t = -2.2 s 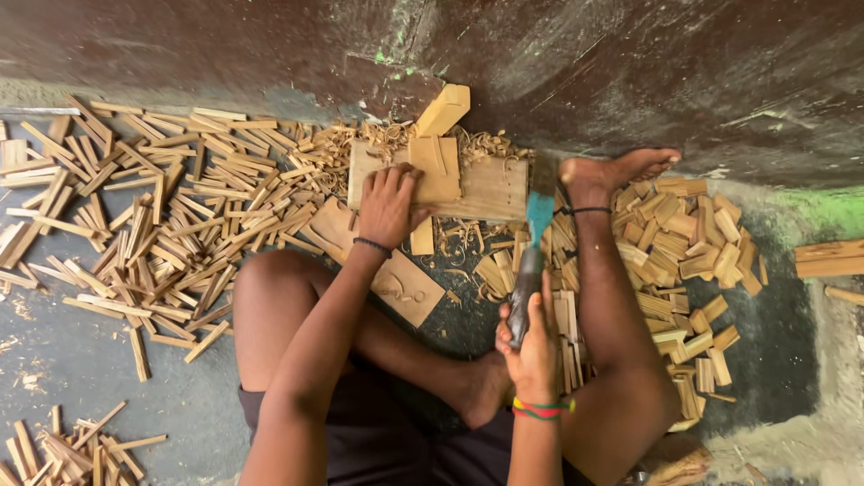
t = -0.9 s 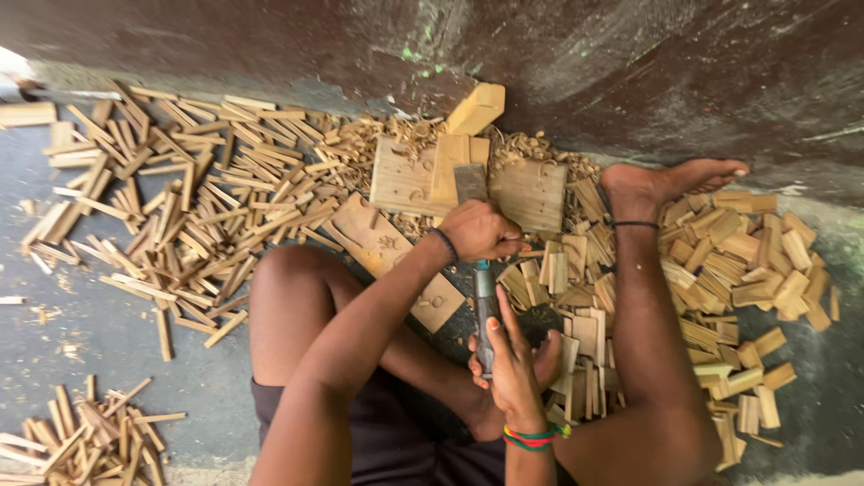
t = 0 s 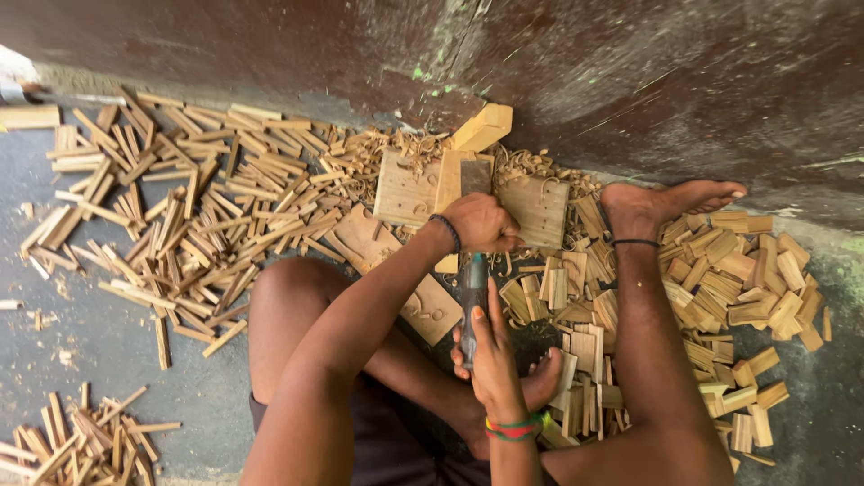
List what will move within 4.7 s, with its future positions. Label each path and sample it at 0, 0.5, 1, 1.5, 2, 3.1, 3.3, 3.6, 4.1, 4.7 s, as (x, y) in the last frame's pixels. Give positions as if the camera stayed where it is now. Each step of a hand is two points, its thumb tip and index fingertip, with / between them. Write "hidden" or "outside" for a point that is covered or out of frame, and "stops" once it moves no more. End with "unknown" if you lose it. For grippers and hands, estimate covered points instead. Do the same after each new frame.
wide chisel with teal blade and dark handle: (477, 259) (492, 242) (539, 278) (501, 281) (501, 287) (488, 296) (487, 294) (484, 292) (467, 292) (470, 261)
left hand: (516, 242)/(501, 241) (507, 233)/(497, 220) (472, 212)/(466, 168) (468, 193)/(456, 172) (457, 189)/(449, 170) (538, 284)/(527, 270) (534, 280)/(520, 270) (531, 277)/(510, 269) (519, 278)/(491, 270) (520, 254)/(497, 249)
right hand: (479, 307)/(489, 278) (498, 294)/(503, 264) (533, 323)/(545, 298) (495, 329)/(515, 301) (495, 337)/(514, 308) (497, 354)/(509, 319) (496, 353)/(508, 318) (493, 352)/(504, 317) (464, 352)/(483, 317) (457, 319)/(480, 287)

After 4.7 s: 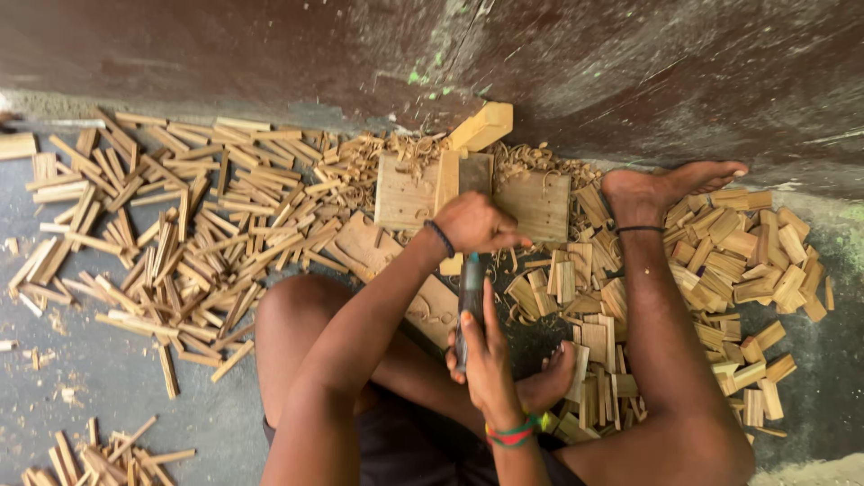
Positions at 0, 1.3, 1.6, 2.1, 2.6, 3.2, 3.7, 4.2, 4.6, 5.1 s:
wide chisel with teal blade and dark handle: (474, 259) (519, 292) (501, 289) (495, 290) (491, 288) (482, 283) (479, 269) (474, 238) (496, 241) (551, 272)
left hand: (523, 248)/(500, 245) (472, 224)/(449, 172) (535, 278)/(530, 239) (542, 279)/(523, 266) (532, 263)/(514, 258) (525, 261)/(502, 259) (524, 251)/(497, 245) (520, 218)/(511, 216) (491, 230)/(483, 220) (470, 201)/(459, 166)
right hand: (466, 319)/(485, 285) (521, 348)/(533, 314) (512, 351)/(520, 314) (510, 349)/(516, 312) (497, 345)/(507, 307) (479, 345)/(496, 305) (475, 330)/(497, 293) (464, 289)/(484, 256) (504, 293)/(503, 263) (541, 326)/(555, 295)

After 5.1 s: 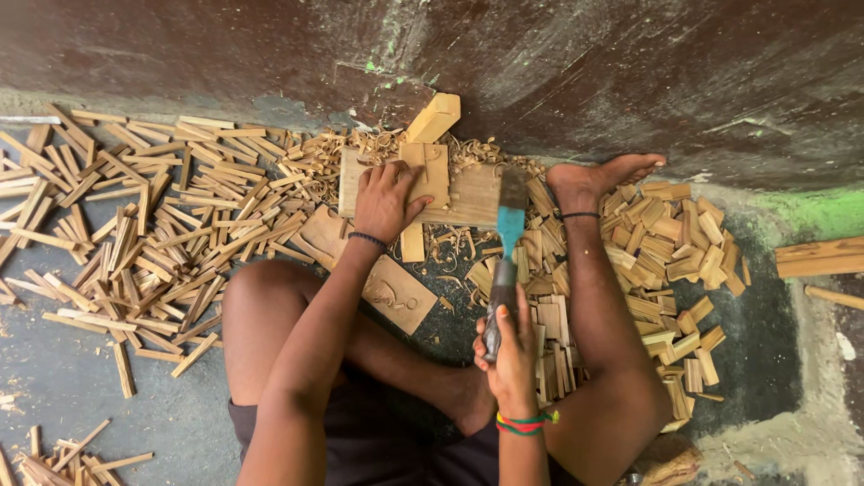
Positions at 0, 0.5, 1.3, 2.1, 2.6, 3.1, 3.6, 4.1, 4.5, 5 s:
wide chisel with teal blade and dark handle: (508, 259) (489, 278) (460, 282) (446, 275) (438, 273) (433, 268) (422, 240) (500, 246) (465, 277) (479, 290)
left hand: (430, 198)/(417, 166) (415, 190)/(402, 168) (465, 233)/(456, 192) (487, 249)/(470, 248) (482, 249)/(453, 248) (477, 245)/(449, 244) (467, 218)/(450, 217) (418, 205)/(400, 193) (415, 192)/(409, 170) (411, 185)/(400, 167)
right hand: (501, 309)/(513, 281) (484, 330)/(498, 302) (467, 337)/(478, 304) (459, 329)/(465, 296) (439, 330)/(453, 294) (430, 325)/(450, 288) (411, 287)/(433, 257) (490, 288)/(500, 267) (468, 322)/(482, 296) (486, 341)/(492, 313)

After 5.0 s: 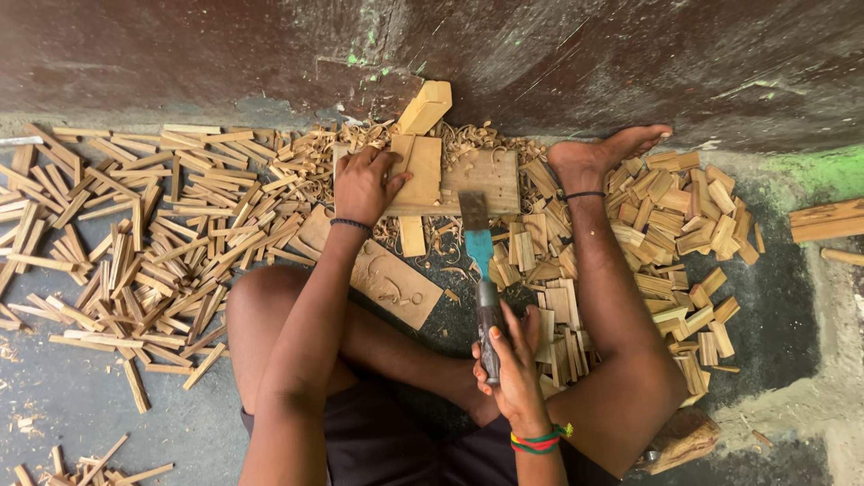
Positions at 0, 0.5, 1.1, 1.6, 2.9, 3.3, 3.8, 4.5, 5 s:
wide chisel with teal blade and dark handle: (485, 278) (495, 274) (463, 270) (459, 270) (474, 265) (459, 265) (457, 266) (442, 256) (438, 225)
left hand: (409, 176)/(396, 158) (443, 191)/(407, 133) (501, 256)/(486, 250) (497, 250)/(480, 247) (517, 253)/(497, 245) (498, 249)/(488, 239) (493, 244)/(469, 245) (478, 235)/(452, 234) (477, 207)/(469, 207)
right hand: (495, 329)/(500, 300) (502, 329)/(508, 296) (481, 326)/(486, 292) (471, 329)/(477, 294) (491, 319)/(493, 286) (475, 317)/(477, 284) (471, 320)/(475, 284) (445, 309)/(459, 273) (449, 272)/(453, 243)

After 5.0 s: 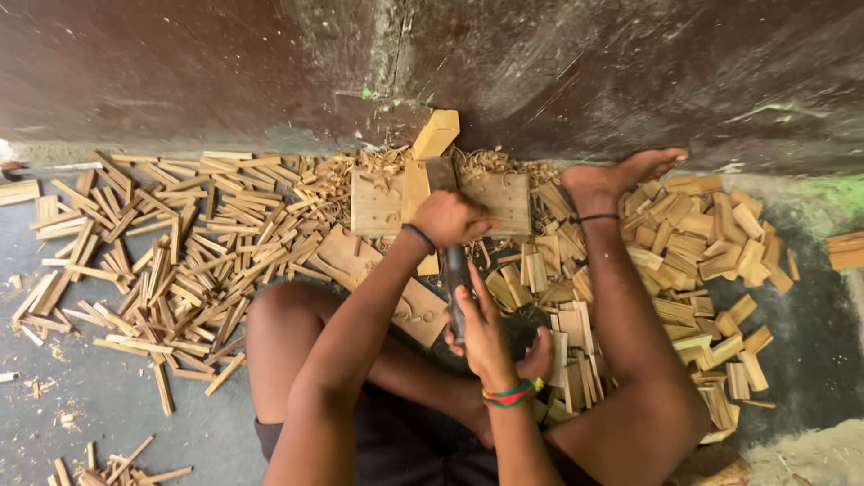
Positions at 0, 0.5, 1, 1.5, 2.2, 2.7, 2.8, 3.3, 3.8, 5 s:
wide chisel with teal blade and dark handle: (452, 246) (467, 287) (512, 284) (501, 285) (491, 293) (479, 292) (471, 292) (460, 289) (466, 286) (487, 268)
left hand: (492, 228)/(484, 228) (507, 271)/(491, 267) (435, 213)/(424, 185) (425, 209)/(411, 194) (420, 200)/(413, 191) (471, 240)/(456, 218) (498, 260)/(485, 242) (498, 267)/(483, 267) (499, 257)/(482, 261) (531, 255)/(518, 248)
right hand: (461, 291)/(467, 264) (483, 340)/(485, 308) (513, 333)/(522, 305) (504, 337)/(513, 308) (496, 346)/(504, 315) (492, 347)/(496, 314) (487, 346)/(490, 312) (478, 343)/(478, 312) (482, 339)/(483, 305) (498, 321)/(503, 292)

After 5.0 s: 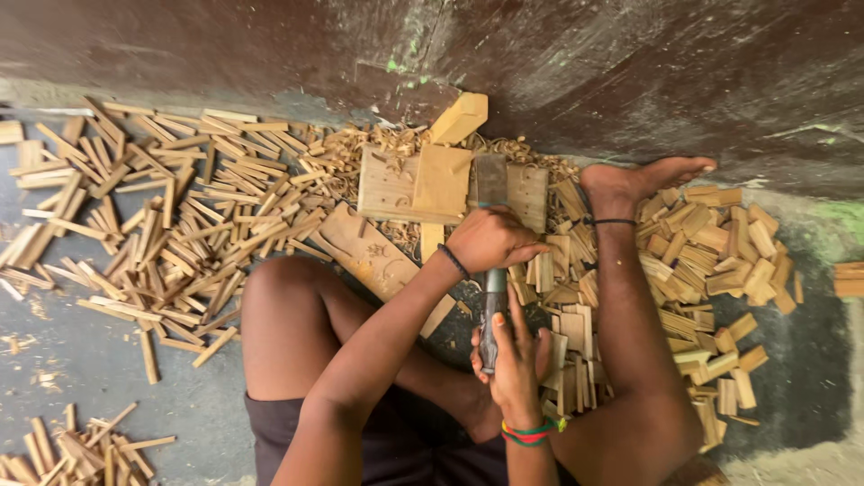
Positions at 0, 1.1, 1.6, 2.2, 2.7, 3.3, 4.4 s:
wide chisel with teal blade and dark handle: (494, 263) (505, 296) (486, 275) (487, 290) (486, 296) (488, 318) (510, 259)
thin wooden stick: (463, 163) hidden (424, 239) (459, 373) (480, 379) (309, 324) outside
left hand: (540, 253)/(527, 244) (451, 163)/(454, 161) (406, 230)/(413, 226) (448, 308)/(453, 317) (448, 326)/(459, 313) (310, 311)/(315, 300) outside
right hand: (498, 317)/(505, 286) (493, 340)/(509, 318) (460, 315)/(476, 299) (478, 297)/(504, 259) (527, 306)/(518, 263) (680, 413)/(656, 326) (481, 280)/(507, 268)

